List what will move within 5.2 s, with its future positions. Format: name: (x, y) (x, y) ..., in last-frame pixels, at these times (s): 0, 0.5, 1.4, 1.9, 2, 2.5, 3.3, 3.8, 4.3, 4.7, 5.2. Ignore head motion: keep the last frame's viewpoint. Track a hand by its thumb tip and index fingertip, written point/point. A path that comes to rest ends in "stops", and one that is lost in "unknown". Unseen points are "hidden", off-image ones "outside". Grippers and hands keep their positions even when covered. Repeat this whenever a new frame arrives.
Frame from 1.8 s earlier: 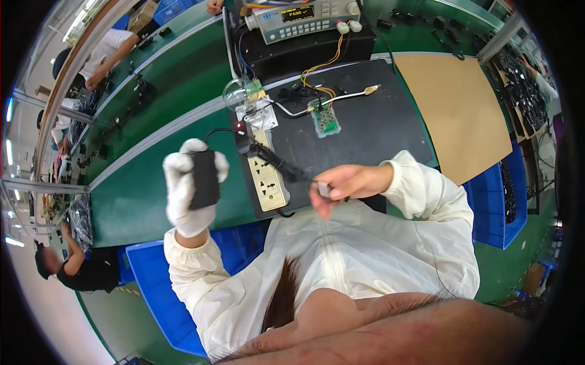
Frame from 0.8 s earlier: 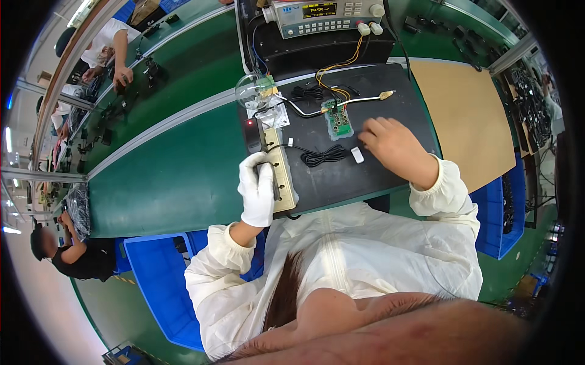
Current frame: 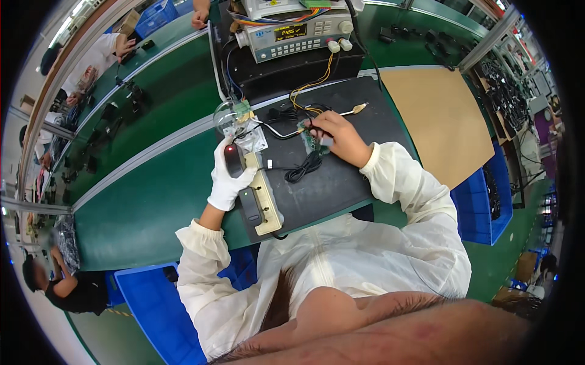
black power adapter with cable: (250, 206) (250, 206) (250, 206) (250, 206) (250, 206) (250, 206) (248, 210) (246, 210) (236, 218) (352, 162) (398, 35)
black power adapter with cable: (234, 160) (215, 165) (177, 301) (289, 279) (296, 268) (400, 145) (385, 66) (378, 42) (378, 42) (378, 42) hidden
left hand: (258, 167)/(232, 137) (241, 167)/(216, 141) (211, 336)/(133, 296) (281, 303)/(305, 260) (305, 289)/(306, 245) (311, 231)/(290, 207) (275, 215)/(236, 189) (262, 208)/(232, 185) (264, 228)/(212, 199) (317, 227)/(304, 206) (242, 213)/(221, 195)
right hand: (318, 134)/(313, 125) (313, 129)/(308, 118) (333, 135)/(319, 116) (331, 242)/(309, 227) (354, 211)/(325, 192) (426, 135)/(381, 115) (372, 57)/(362, 49) (312, 129)/(307, 125) (301, 160)/(289, 157) (348, 187)/(329, 168) (391, 31)/(403, 32)

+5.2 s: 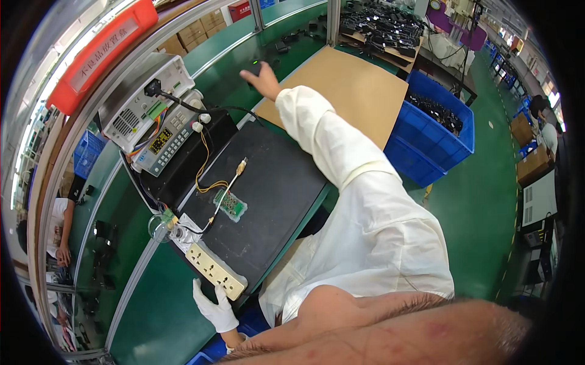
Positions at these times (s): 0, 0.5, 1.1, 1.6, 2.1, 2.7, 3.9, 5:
black power adapter with cable: (253, 69) (237, 92) hidden hidden hidden hidden hidden hidden
black power adapter with cable: hidden hidden (102, 267) (115, 278) (147, 292) (190, 301) (191, 258) (188, 257)
left hand: (220, 286)/(198, 281) (159, 285)/(142, 287) (121, 269)/(109, 268) (118, 275)/(113, 283) (135, 290)/(127, 271) (167, 295)/(181, 276) (184, 246)/(191, 241) (196, 256)/(188, 237)
right hand: (244, 71)/(257, 62) (249, 86)/(246, 78) (258, 208)/(251, 211) (258, 206)/(251, 210) (246, 211)/(232, 212) (255, 250)/(254, 260) (229, 195)/(225, 190) (234, 192)/(229, 188)

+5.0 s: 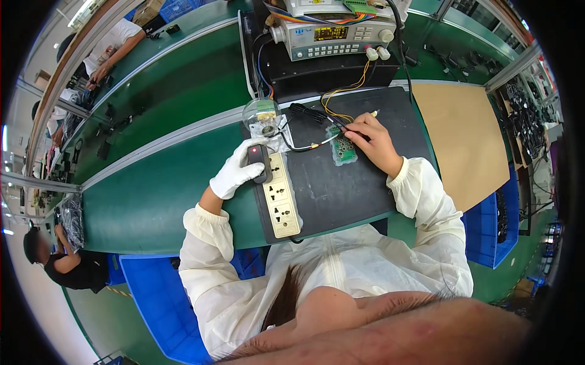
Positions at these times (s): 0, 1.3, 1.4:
left hand: (267, 166)/(267, 140) (273, 184)/(260, 136) (275, 186)/(261, 136)

